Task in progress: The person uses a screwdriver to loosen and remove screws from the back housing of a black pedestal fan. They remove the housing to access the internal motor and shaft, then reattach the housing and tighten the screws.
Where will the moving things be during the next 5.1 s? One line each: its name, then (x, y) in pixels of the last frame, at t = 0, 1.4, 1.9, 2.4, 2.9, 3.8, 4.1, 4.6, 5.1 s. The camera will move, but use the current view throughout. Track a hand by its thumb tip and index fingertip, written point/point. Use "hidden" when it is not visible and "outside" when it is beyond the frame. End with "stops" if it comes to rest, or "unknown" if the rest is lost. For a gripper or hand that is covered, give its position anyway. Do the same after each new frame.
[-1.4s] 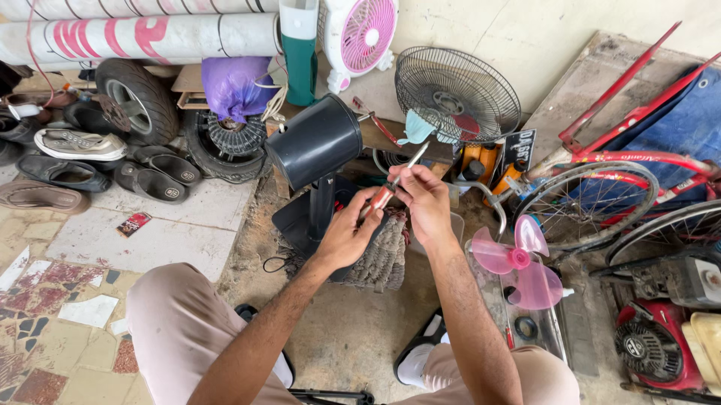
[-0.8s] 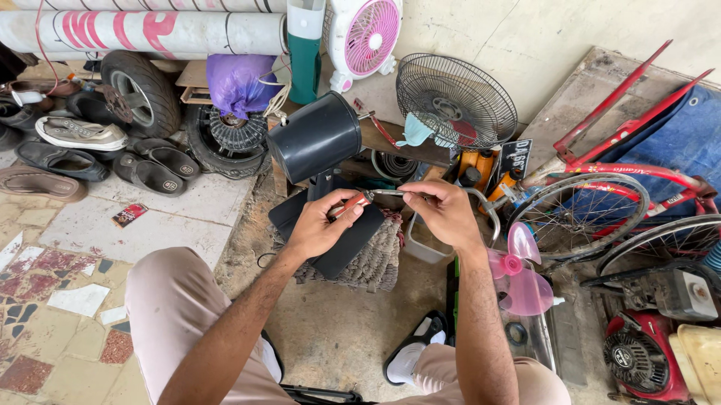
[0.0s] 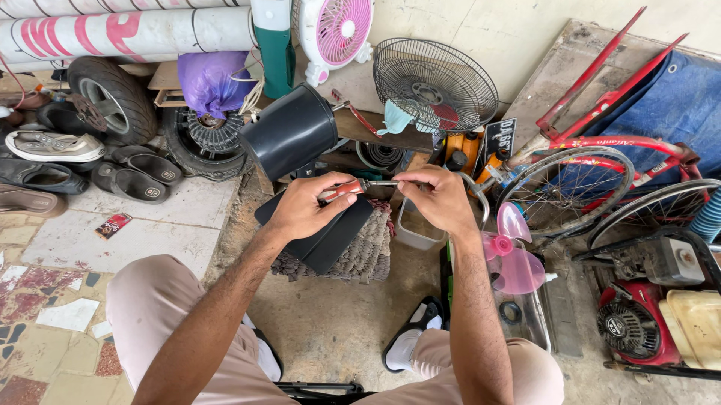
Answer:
red-handled screwdriver: (353, 187) (349, 191) (337, 197) (329, 183) (329, 186) (277, 147) (263, 150) (249, 143) (254, 147)
black fan body with motor housing and base: (293, 146) (293, 146) (285, 133) (282, 129) (274, 125) (225, 112) (209, 116) (196, 115) (199, 110)
left hand: (354, 201)/(355, 180) (338, 216)/(330, 192) (299, 171)/(291, 159) (298, 166)/(296, 161) (291, 161)/(287, 153) (255, 142)/(251, 140) (245, 143)/(240, 140) (236, 142)/(231, 135) (239, 140)/(236, 136)
right hand: (401, 186)/(397, 178) (347, 195)/(344, 192) (333, 203)/(335, 187) (336, 196)/(334, 177) (328, 202)/(343, 181) (285, 163)/(287, 148) (267, 160)/(274, 146) (253, 163)/(264, 140) (274, 168)/(266, 145)

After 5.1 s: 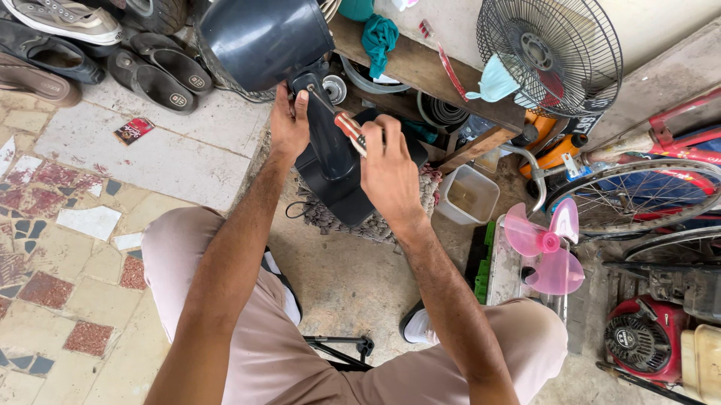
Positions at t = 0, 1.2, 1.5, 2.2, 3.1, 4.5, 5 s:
red-handled screwdriver: (346, 124) (362, 130) (360, 120) (350, 121) (357, 126) (361, 120) (364, 131)
black fan body with motor housing and base: (274, 51) (296, 52) (291, 51) (290, 49) (297, 51) (299, 55) (304, 57)
left hand: (305, 90)/(298, 81) (320, 97)/(311, 91) (318, 93)/(309, 90) (316, 92)/(307, 80) (321, 95)/(313, 86) (325, 99)/(315, 89) (331, 102)/(319, 91)
right hand: (363, 153)/(365, 128) (358, 148)/(378, 121) (366, 143)/(375, 120) (359, 144)/(354, 119) (362, 130)/(371, 124) (364, 142)/(371, 122) (372, 164)/(377, 131)

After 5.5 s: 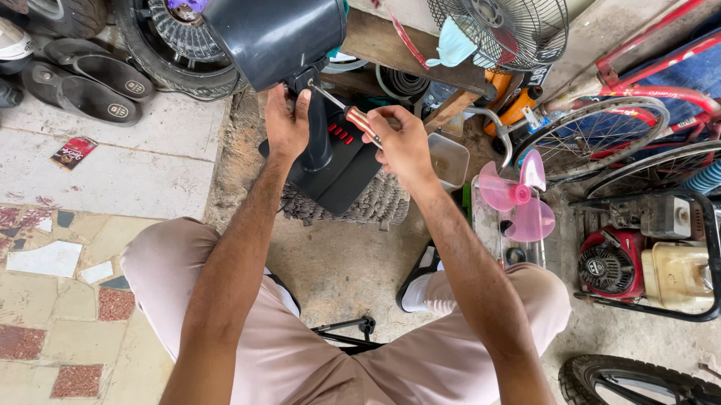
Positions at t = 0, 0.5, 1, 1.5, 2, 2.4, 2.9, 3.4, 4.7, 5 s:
red-handled screwdriver: (357, 117) (340, 110) (338, 113) (320, 104) (332, 111) (336, 117) (336, 132) (356, 139) (457, 104) (438, 104)
black fan body with motor housing and base: (279, 47) (268, 52) (260, 54) (255, 57) (250, 63) (255, 64) (263, 63) (274, 68) (329, 90) (332, 85)
left hand: (307, 92)/(297, 86) (299, 88)/(286, 80) (296, 87)/(281, 75) (283, 77)/(286, 78) (284, 82)/(281, 68) (290, 83)/(285, 73) (294, 86)/(288, 76) (309, 90)/(305, 92) (350, 129)/(338, 112) (353, 139)/(336, 117)
right hand: (371, 117)/(372, 118) (365, 130)/(351, 106) (342, 123)/(343, 113) (337, 124)/(328, 105) (332, 125)/(330, 95) (339, 116)/(330, 114) (341, 128)/(331, 141) (363, 143)/(352, 152) (432, 98)/(441, 110) (423, 92)/(417, 97)

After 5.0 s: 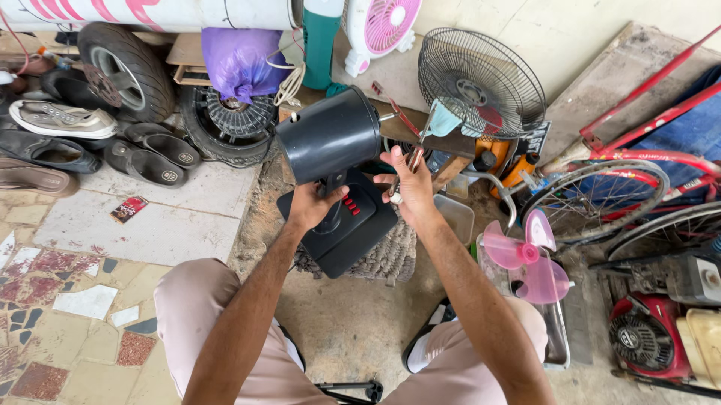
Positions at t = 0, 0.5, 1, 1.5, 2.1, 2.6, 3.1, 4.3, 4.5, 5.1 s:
red-handled screwdriver: (413, 160) (368, 173) (368, 191) (391, 209) (385, 212) (382, 210) (406, 208) (456, 163) (454, 163) (453, 168)
black fan body with motor housing and base: (330, 146) (332, 145) (339, 147) (392, 146) (396, 150) (396, 155) (400, 153) (409, 146) stops
left hand: (346, 190)/(334, 172) (349, 196)/(327, 179) (353, 196)/(335, 176) (373, 203)/(378, 167) (381, 200)/(393, 172) (373, 195)/(382, 165) (375, 197)/(380, 157) (406, 160)/(372, 98) stops
right hand: (398, 149)/(398, 154) (347, 181)/(360, 165) (352, 176)/(351, 176) (382, 183)/(393, 174) (379, 183)/(396, 177) (377, 185)/(396, 177) (405, 193)/(410, 184) (447, 148)/(440, 157) stops

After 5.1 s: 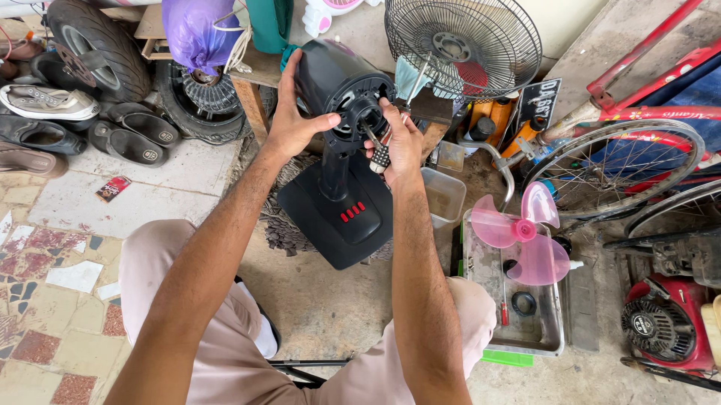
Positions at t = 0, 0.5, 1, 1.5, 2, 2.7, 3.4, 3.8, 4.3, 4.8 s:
red-handled screwdriver: (394, 129) (398, 125) (396, 124) (394, 122) (395, 121) (396, 122) (396, 124) (404, 129) (403, 141) (366, 154)
left hand: (341, 119)/(297, 50) (334, 131)/(295, 55) (331, 131)/(293, 54) (330, 131)/(293, 55) (325, 133)/(292, 57) (329, 129)/(296, 63) (329, 129)/(298, 67) (331, 156)/(297, 100) (361, 165)/(330, 120) (354, 145)/(339, 115)
right hand: (385, 103)/(382, 112) (378, 106)/(378, 108) (378, 104)/(379, 102) (375, 103)/(375, 111) (375, 103)/(378, 100) (376, 105)/(381, 99) (377, 106)/(380, 102) (407, 100)/(390, 106) (376, 150)/(392, 139) (338, 154)/(354, 133)

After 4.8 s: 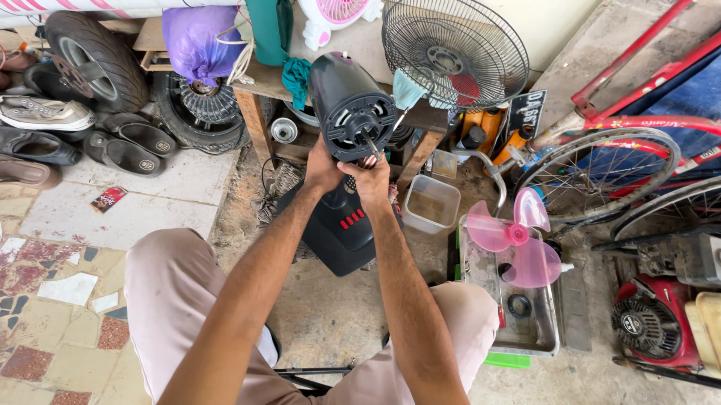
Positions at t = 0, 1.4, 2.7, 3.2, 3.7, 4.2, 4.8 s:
red-handled screwdriver: (366, 164) (349, 177) (354, 178) (355, 181) (354, 182) (359, 177) (396, 133)
left hand: (353, 155)/(338, 126) (288, 83)/(332, 82) (285, 95)/(324, 87) (330, 66)/(333, 53) (327, 69)/(330, 56) (312, 154)/(301, 135) (344, 174)/(323, 142)
right hand: (339, 164)/(354, 144) (335, 154)/(348, 146) (334, 157)/(345, 148) (334, 159)/(343, 151) (335, 160)/(344, 153) (352, 163)/(356, 152) (396, 144)/(404, 120)

